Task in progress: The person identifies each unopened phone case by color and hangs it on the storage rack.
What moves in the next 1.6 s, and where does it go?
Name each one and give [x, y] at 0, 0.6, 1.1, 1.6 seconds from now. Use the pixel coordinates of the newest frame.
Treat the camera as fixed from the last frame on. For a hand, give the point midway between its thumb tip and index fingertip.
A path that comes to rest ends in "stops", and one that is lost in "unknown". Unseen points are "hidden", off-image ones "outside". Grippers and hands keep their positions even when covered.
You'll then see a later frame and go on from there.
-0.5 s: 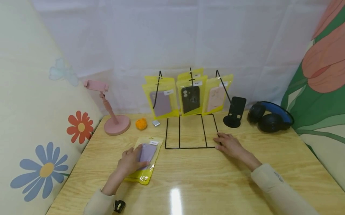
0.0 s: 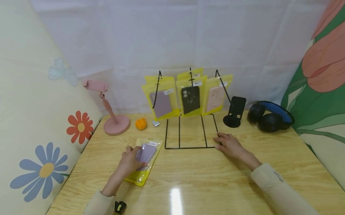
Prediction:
purple phone case in yellow package: [143, 161] [140, 156] [149, 145] [150, 135]
left hand: [134, 155] [132, 150] [133, 144] [135, 133]

